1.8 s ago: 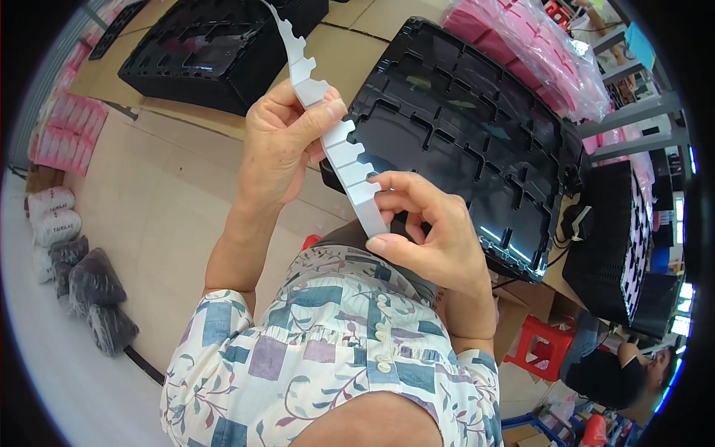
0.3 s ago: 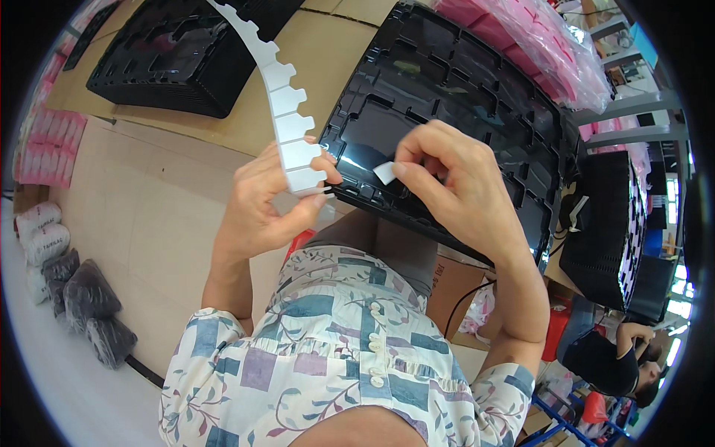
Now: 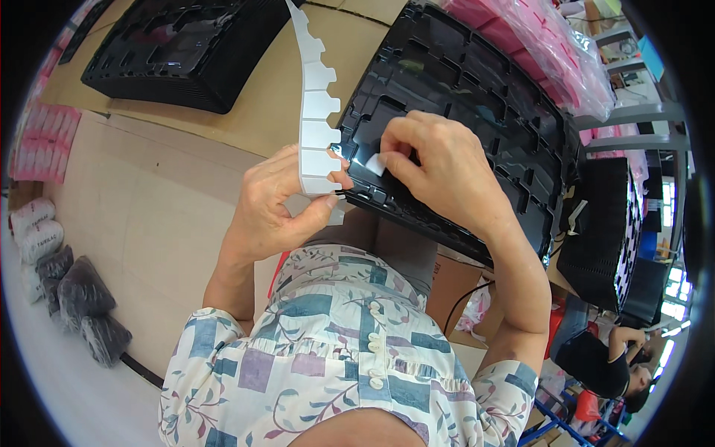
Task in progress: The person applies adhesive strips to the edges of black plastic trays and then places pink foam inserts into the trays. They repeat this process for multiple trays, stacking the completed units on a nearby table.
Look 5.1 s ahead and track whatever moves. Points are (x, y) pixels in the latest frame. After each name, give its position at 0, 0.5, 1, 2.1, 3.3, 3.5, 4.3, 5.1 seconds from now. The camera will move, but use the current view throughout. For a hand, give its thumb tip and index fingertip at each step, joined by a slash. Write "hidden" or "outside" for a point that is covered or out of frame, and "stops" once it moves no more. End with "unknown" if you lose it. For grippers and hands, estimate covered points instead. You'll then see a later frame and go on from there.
long white notched adhesive strip: (315, 117) (307, 121) (285, 130) (338, 123) (323, 109) (327, 109) (299, 87) (309, 76)
small white adhesive tab: (375, 164) (375, 159) (382, 230) hidden hidden hidden hidden hidden
left hand: (322, 198)/(341, 182) (323, 196)/(333, 192) (313, 189)/(308, 168) (355, 197)/(362, 188) (350, 191)/(362, 179) (349, 184)/(360, 174) (320, 117)/(322, 98) (376, 107)/(376, 101)
right hand: (388, 155)/(398, 154) (389, 153)/(399, 144) (398, 218)/(379, 194) (384, 142)/(389, 134) (384, 144)/(379, 132) (371, 147)/(357, 142) (386, 132)/(389, 104) (419, 130)/(435, 133)

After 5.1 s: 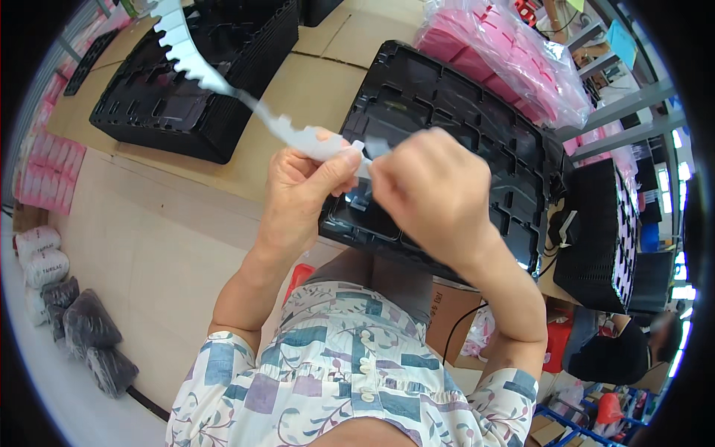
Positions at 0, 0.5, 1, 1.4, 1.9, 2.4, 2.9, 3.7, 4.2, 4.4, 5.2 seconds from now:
long white notched adhesive strip: (293, 134) (315, 121) (295, 127) (289, 124) (276, 112) (262, 120) (258, 113) (316, 88) (378, 46) (380, 47) (342, 138)
small white adhesive tab: hidden (418, 76) (403, 73) (403, 72) (400, 74) (400, 72) (398, 72) (459, 81) hidden hidden hidden
left hand: (351, 157)/(352, 151) (362, 180)/(366, 162) (353, 195)/(357, 176) (350, 195)/(355, 177) (350, 205)/(355, 186) (352, 206)/(355, 189) (347, 201)/(349, 183) (372, 137)/(371, 130) (426, 114)/(426, 108) (433, 114)/(432, 115) (413, 216)/(410, 212)
right hand: (390, 174)/(403, 174) (423, 68)/(430, 69) (405, 64)/(412, 64) (406, 65)/(412, 66) (411, 64)/(413, 64) (405, 68)/(409, 61) (403, 63)/(411, 59) (446, 66)/(430, 69) (455, 103)/(444, 120) (439, 119)/(443, 117) (538, 144)/(543, 147)

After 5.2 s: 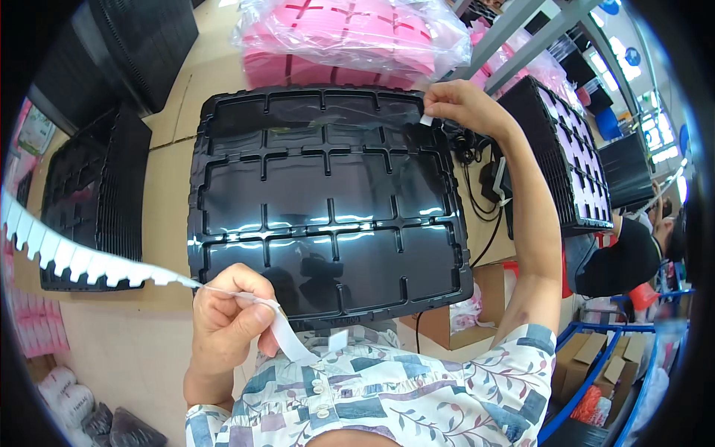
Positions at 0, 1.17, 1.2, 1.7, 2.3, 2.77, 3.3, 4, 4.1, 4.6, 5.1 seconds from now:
long white notched adhesive strip: (168, 276) (232, 80) (238, 79) (284, 31) (380, 56) (382, 66) (387, 76) (393, 86) (394, 87) (384, 76) (365, 85)
small white adhesive tab: (427, 120) (405, 125) (402, 123) hidden hidden hidden hidden hidden hidden hidden hidden
left hand: (265, 306)/(265, 299) (364, 125)/(363, 110) (370, 119)/(368, 104) (367, 104)/(379, 87) (410, 111)/(400, 105) (401, 115)/(394, 106) (402, 112)/(396, 88) (404, 115)/(391, 91) (403, 114)/(391, 93) (399, 106)/(398, 104) (399, 127)/(396, 123)
right hand: (428, 109)/(436, 109) (398, 125)/(376, 127) (395, 127)/(373, 129) (389, 146)/(380, 153) (424, 145)/(430, 153) (417, 147)/(428, 154) (433, 132)/(428, 121) (431, 141)/(414, 121) (430, 141)/(413, 122) (427, 137)/(414, 120) (429, 146)/(417, 131)

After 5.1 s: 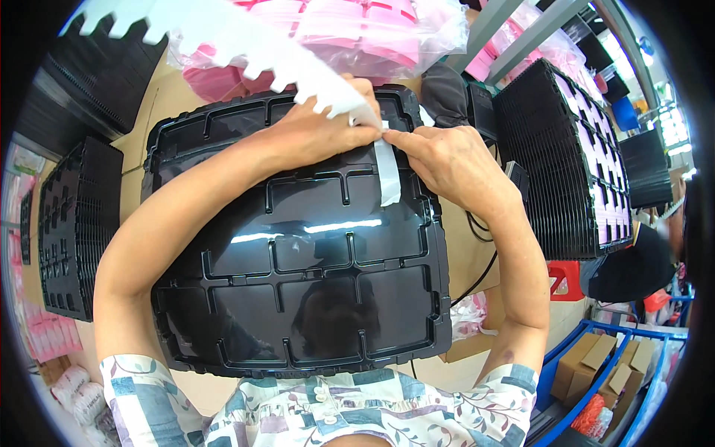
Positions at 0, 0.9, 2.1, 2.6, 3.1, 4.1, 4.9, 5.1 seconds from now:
long white notched adhesive strip: (324, 84) (153, 213) (220, 413) (180, 421) (202, 401) (201, 397) (210, 400) (185, 429)
small white adhesive tab: hidden hidden hidden (327, 422) (416, 302) (408, 303) (469, 302) hidden
left hand: (370, 132)/(368, 127) (250, 194)/(241, 192) (285, 404)/(287, 394) (286, 395)/(284, 393) (295, 382)/(291, 380) (304, 382)/(300, 380) (304, 382)/(300, 379) (288, 401)/(279, 394)
right hand: (410, 154)/(394, 136) (421, 130)/(411, 124) (305, 404)/(308, 396) (343, 412)/(341, 410) (423, 301)/(432, 290) (416, 297)/(421, 294) (475, 293)/(475, 294) (497, 310)/(503, 311)

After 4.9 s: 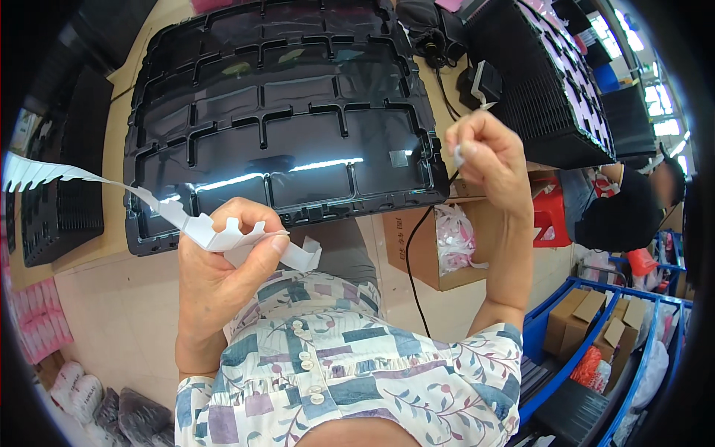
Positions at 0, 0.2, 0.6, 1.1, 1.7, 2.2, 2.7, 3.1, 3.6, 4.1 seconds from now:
long white notched adhesive strip: (156, 206) (113, 256) (59, 176) stops
pink foam insert sheet: hidden hidden hidden outside outside outside (215, 35) (266, 22) (258, 7) (253, 66)
left hand: (280, 239)/(276, 236) (261, 265)/(249, 254) (108, 273)/(90, 269) outside outside unknown
right hand: (462, 143)/(462, 148) (490, 193)/(495, 195) (483, 224)/(490, 224) outside outside outside (392, 71)/(359, 36) (397, 77)/(392, 19) (365, 49)/(368, 9) (407, 116)/(392, 98)

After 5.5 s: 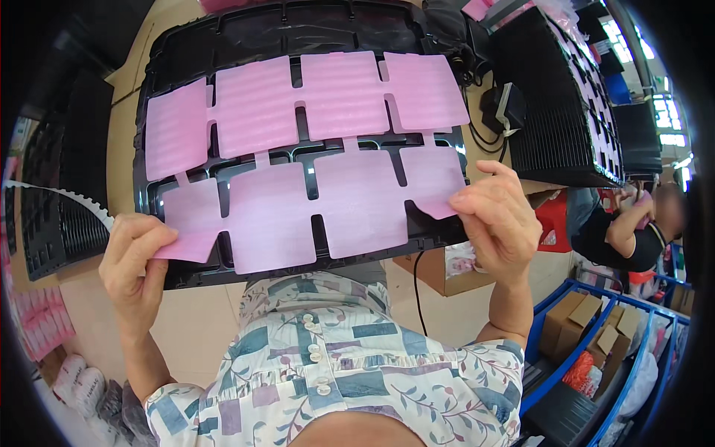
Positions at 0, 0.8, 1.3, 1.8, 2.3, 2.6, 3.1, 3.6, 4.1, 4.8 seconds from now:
pink foam insert sheet: (307, 129) (304, 127) (263, 135) (252, 140) (306, 130) (302, 132) (278, 141) (276, 130) (272, 132) (299, 109)
left hand: (167, 252)/(168, 234) (165, 257)/(169, 236) (167, 262)/(175, 241) (172, 270)/(179, 243) (193, 256)/(186, 222) (214, 268)/(189, 213) (232, 282)/(192, 208) (193, 179)/(191, 126) (184, 126)/(181, 112) (275, 109)/(281, 52)
right hand: (460, 206)/(460, 200) (432, 215)/(428, 210) (439, 218)/(431, 207) (435, 221)/(435, 208) (421, 273)/(444, 227) (410, 276)/(426, 216) (412, 266)/(425, 186) (369, 151)/(359, 112) (368, 84)/(373, 80) outside

